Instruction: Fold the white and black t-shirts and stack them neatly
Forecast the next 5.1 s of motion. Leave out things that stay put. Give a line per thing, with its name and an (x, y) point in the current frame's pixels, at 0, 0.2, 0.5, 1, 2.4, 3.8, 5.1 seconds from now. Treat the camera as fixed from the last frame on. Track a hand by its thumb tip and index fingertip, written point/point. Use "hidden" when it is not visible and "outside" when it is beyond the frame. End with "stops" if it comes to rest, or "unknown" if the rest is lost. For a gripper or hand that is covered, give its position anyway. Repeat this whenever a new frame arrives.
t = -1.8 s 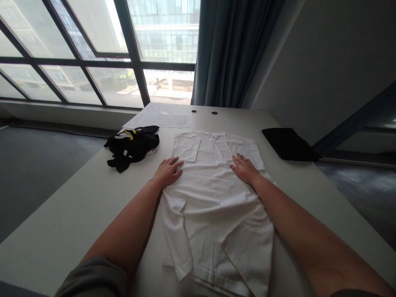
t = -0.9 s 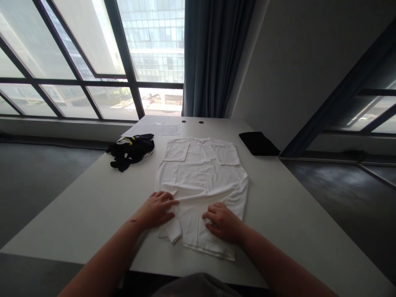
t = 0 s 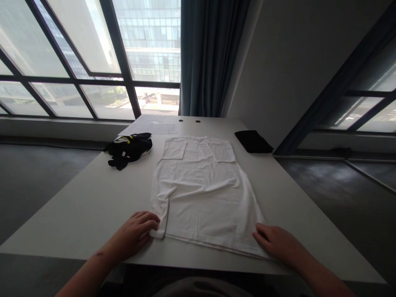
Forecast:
left hand: (143, 234)/(155, 233) (127, 236)/(135, 237) (142, 224)/(132, 235) (185, 187)/(183, 178) (169, 188)/(169, 178) unknown
right hand: (255, 233)/(263, 242) (258, 232)/(266, 240) (264, 236)/(271, 241) (213, 189)/(218, 179) (232, 187)/(238, 179) stops

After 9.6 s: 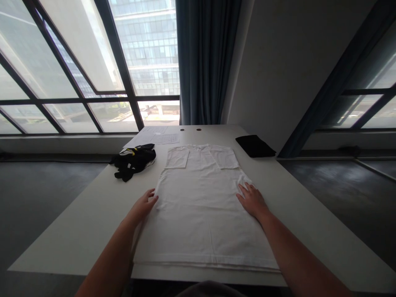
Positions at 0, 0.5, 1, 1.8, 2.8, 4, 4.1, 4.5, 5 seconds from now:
white t-shirt: (203, 198) (198, 199) (195, 194) (198, 186) (215, 190) (211, 181) (210, 181) (210, 179) (217, 189)
left hand: (157, 195)/(155, 190) (161, 194)/(162, 186) (163, 200)/(166, 190) (148, 224)/(151, 212) (196, 233)/(196, 224) (189, 200)/(188, 188) (189, 200)/(188, 187) (191, 203)/(188, 190) (183, 198)/(177, 188)
right hand: (238, 194)/(240, 185) (226, 194)/(224, 188) (169, 168)/(170, 164) (170, 154)/(169, 154) (199, 159)/(202, 153) (186, 153)/(188, 148) (184, 152)/(187, 148) (186, 149)/(187, 145) (237, 161)/(234, 159)

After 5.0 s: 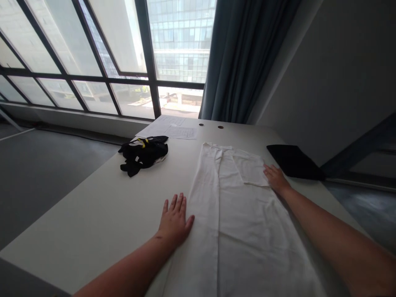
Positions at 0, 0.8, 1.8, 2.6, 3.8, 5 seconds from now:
white t-shirt: (235, 210) (236, 226) (244, 222) (223, 219) (219, 210) (222, 215)
left hand: (191, 216)/(186, 199) (187, 211)/(185, 209) outside outside (211, 288)/(218, 280) (171, 258)/(192, 250)
right hand: (266, 177)/(262, 173) (266, 186)/(260, 181) (284, 178)/(265, 177) (225, 161)/(227, 154) (229, 258)/(219, 239) outside/(242, 278)

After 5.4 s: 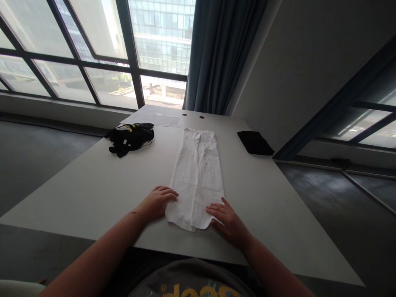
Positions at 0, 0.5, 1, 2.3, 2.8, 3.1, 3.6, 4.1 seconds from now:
white t-shirt: (198, 176) (197, 174) (198, 178) (200, 179) (200, 170) stops
left hand: (170, 209)/(177, 205) (171, 203)/(173, 206) (165, 223)/(182, 222) (175, 201)/(172, 208) (175, 177)/(174, 176) (194, 184)/(194, 175) (187, 181)/(187, 171) (177, 178)/(176, 167)
right hand: (211, 224)/(205, 213) (222, 217)/(217, 213) (222, 225)/(208, 218) (231, 210)/(233, 220) (225, 180)/(222, 179) (214, 183)/(211, 176) (210, 185)/(212, 175) (222, 182)/(223, 180)

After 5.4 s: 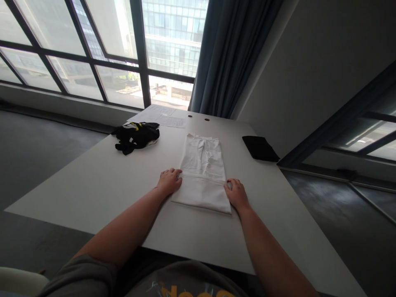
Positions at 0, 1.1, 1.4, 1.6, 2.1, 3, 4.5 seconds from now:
left hand: (180, 178)/(181, 172) (181, 178)/(182, 172) (181, 178)/(182, 172) (181, 178)/(182, 172) (181, 178)/(182, 172) (181, 178)/(182, 172) (181, 191)/(183, 184)
right hand: (226, 185)/(226, 182) (226, 185)/(225, 180) (226, 185)/(225, 181) (226, 185)/(225, 181) (226, 186)/(224, 181) (226, 185)/(225, 181) (229, 205)/(230, 195)

